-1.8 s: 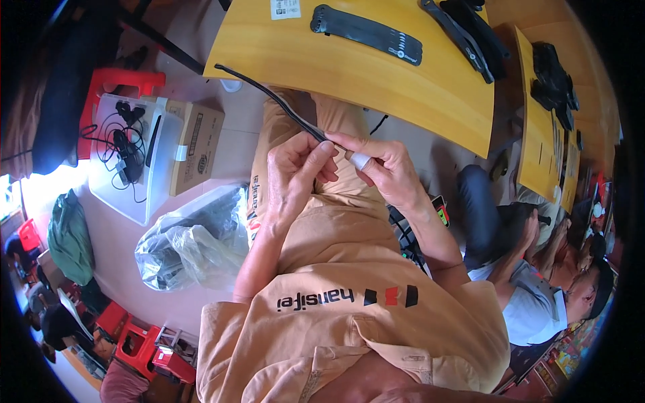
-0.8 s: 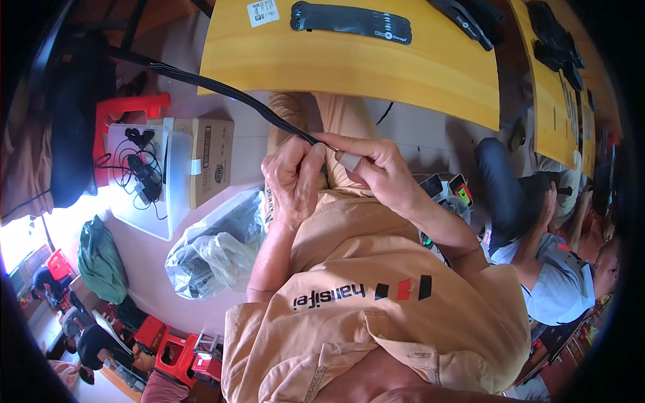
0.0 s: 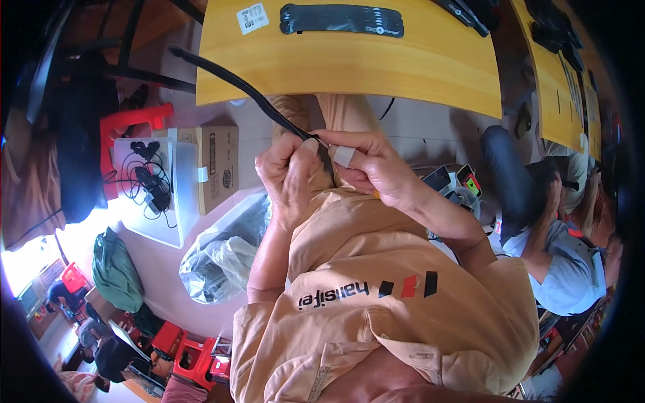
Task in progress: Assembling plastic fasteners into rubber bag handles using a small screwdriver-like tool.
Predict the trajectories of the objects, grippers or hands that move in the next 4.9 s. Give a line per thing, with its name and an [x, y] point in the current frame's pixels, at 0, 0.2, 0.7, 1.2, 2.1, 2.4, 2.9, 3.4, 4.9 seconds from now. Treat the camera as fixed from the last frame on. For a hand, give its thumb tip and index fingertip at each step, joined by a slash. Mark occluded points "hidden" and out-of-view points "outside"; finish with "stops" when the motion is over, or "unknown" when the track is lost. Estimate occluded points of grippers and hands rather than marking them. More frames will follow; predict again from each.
small screwdriver tool with orange and black handle: [355, 171] [367, 167] [357, 148] [348, 144] [357, 157] [360, 155] [356, 155] [360, 167] [342, 174]
black strap with white logo: [256, 97] [296, 91] [300, 105] [302, 106] [324, 110] [316, 107] [320, 105] [326, 108] [314, 137]
left hand: [308, 146]/[305, 162] [318, 152]/[318, 171] [314, 156]/[311, 179] [327, 163]/[326, 183] [319, 163]/[329, 172] [321, 159]/[315, 179] [321, 161]/[321, 179] [320, 166]/[312, 185] [311, 177]/[320, 197]
right hand: [344, 158]/[315, 139] [352, 136]/[324, 125] [331, 171]/[344, 159] [355, 164]/[348, 160] [346, 173]/[356, 181] [342, 169]/[354, 169] [341, 175]/[351, 175] [346, 178]/[356, 176] [326, 186]/[336, 198]

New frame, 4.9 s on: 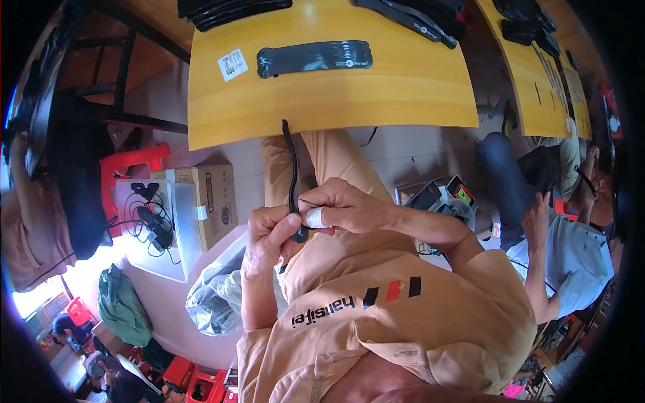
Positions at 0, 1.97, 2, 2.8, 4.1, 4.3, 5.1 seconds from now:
small screwdriver tool with orange and black handle: [322, 207] [412, 156] [416, 146] [403, 74] [399, 73] stops
black strap with white logo: [294, 176] [357, 162] [360, 161] [316, 80] stops
left hand: [295, 212]/[306, 229] [345, 151]/[339, 130] [353, 161]/[351, 142] [265, 90]/[266, 84] [261, 82]/[258, 80] stops
right hand: [309, 219]/[319, 229] [394, 162]/[376, 153] [394, 157]/[375, 145] [379, 75]/[376, 71] stops

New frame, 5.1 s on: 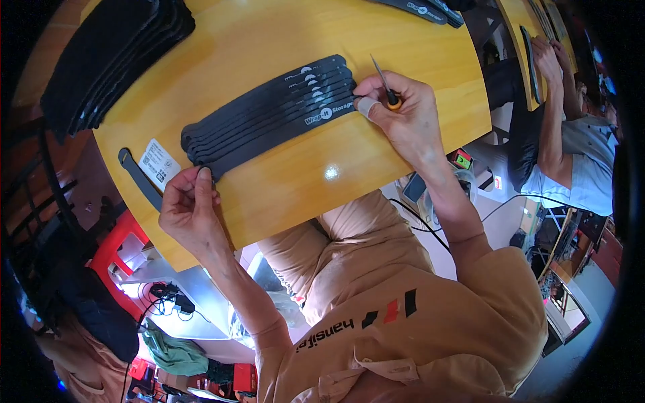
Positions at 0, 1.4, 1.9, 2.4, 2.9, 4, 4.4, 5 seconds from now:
small screwdriver tool with orange and black handle: [390, 96] [393, 72] [329, 283] [344, 280] [346, 282] [327, 277] [327, 316] [315, 315]
black strap with white logo: [142, 181] [162, 207] [237, 278] [242, 286] [240, 287] [231, 305] [270, 331] [280, 342]
left hand: [203, 170]/[199, 171] [187, 217]/[181, 224] [258, 276]/[249, 261] [286, 289]/[286, 268] [291, 284]/[288, 262] [292, 296]/[301, 299] [304, 320]/[308, 326] [302, 319]/[315, 320]
right hand: [364, 102]/[360, 95] [370, 71]/[362, 68] [312, 290]/[294, 293] [323, 287]/[308, 289] [328, 286]/[312, 292] [307, 284]/[300, 284] [321, 328]/[321, 317] [317, 324]/[323, 324]

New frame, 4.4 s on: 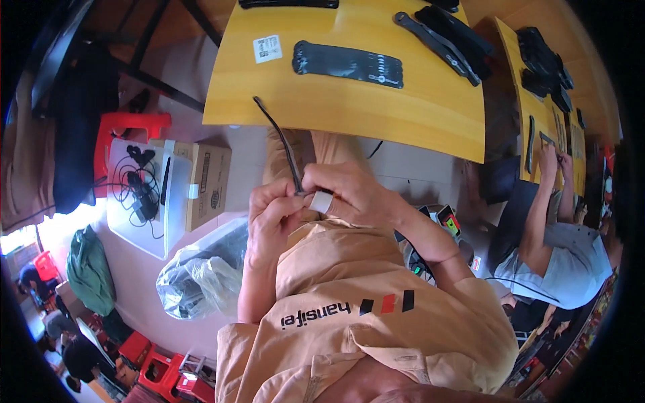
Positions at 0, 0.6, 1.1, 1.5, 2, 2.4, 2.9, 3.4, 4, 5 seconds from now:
small screwdriver tool with orange and black handle: [324, 190] [322, 170] [333, 176] [352, 196] [422, 191] [404, 197] [405, 190] [400, 201] [407, 180] [419, 103]
black strap with white logo: [285, 146] [293, 147] [300, 148] [309, 197] [122, 221] [184, 64] [233, 78] [233, 87] stops
black strap with white logo: hidden hidden hidden [325, 184] [385, 176] [368, 186] [358, 170] [362, 179] [331, 167] [348, 83]
left hand: [297, 195]/[292, 210] [306, 174]/[306, 201] [310, 166]/[312, 193] [276, 185]/[281, 203] [103, 228]/[109, 223] [172, 91]/[190, 87] [219, 118]/[227, 141] [318, 166]/[338, 189] [321, 161]/[318, 155] [293, 74]/[289, 71]
right hand: [310, 205]/[318, 193] [318, 182]/[319, 193] [318, 179]/[327, 186] [346, 157]/[350, 174] [411, 171]/[414, 178] [391, 196]/[397, 198] [396, 190]/[394, 181] [378, 189]/[377, 180] [384, 180]/[381, 172] [404, 97]/[407, 90]

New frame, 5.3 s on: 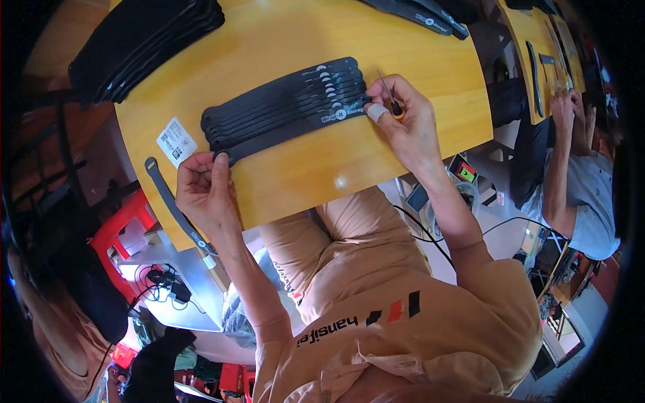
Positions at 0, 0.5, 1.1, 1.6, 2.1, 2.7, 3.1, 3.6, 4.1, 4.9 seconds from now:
small screwdriver tool with orange and black handle: [394, 106] [393, 104] [393, 103] [392, 104] [392, 105] [394, 84] [392, 75] [355, 199] [385, 188] [400, 113]
black strap with white logo: [173, 207] [173, 207] [173, 207] [173, 207] [173, 207] [173, 207] [178, 203] [206, 244] [276, 221] [290, 138]
left hand: [222, 155]/[213, 157] [221, 155]/[211, 158] [222, 154]/[212, 156] [221, 152]/[213, 155] [223, 151]/[215, 154] [191, 178]/[186, 176] [174, 205]/[161, 206] [198, 241]/[189, 230] [229, 234]/[218, 227] [219, 161]/[214, 154]
right hand: [372, 106]/[374, 95] [371, 105]/[373, 96] [370, 104]/[373, 95] [370, 103]/[373, 94] [372, 104]/[375, 94] [377, 86]/[375, 84] [373, 80]/[372, 81] [327, 208]/[314, 194] [356, 201]/[352, 195] [373, 118]/[372, 115]

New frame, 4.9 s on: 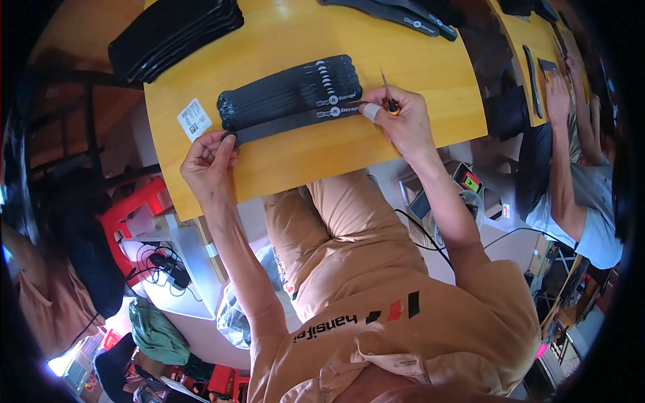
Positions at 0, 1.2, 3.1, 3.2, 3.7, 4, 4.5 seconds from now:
small screwdriver tool with orange and black handle: [390, 103] [388, 94] [412, 82] [418, 70] [407, 67] stops
row of overlapping black straps: [289, 92] [289, 92] [289, 92] [291, 95] [295, 86] [293, 92] [347, 136]
left hand: [230, 137]/[226, 131] [232, 131]/[226, 130] [210, 120]/[214, 125] [209, 98]/[205, 113] [227, 79]/[216, 99] [223, 81]/[218, 95] [169, 162]/[182, 165]
right hand: [365, 107]/[365, 105] [364, 100]/[365, 95] [402, 83]/[403, 80] [415, 76]/[419, 72] [405, 77]/[414, 75] stops

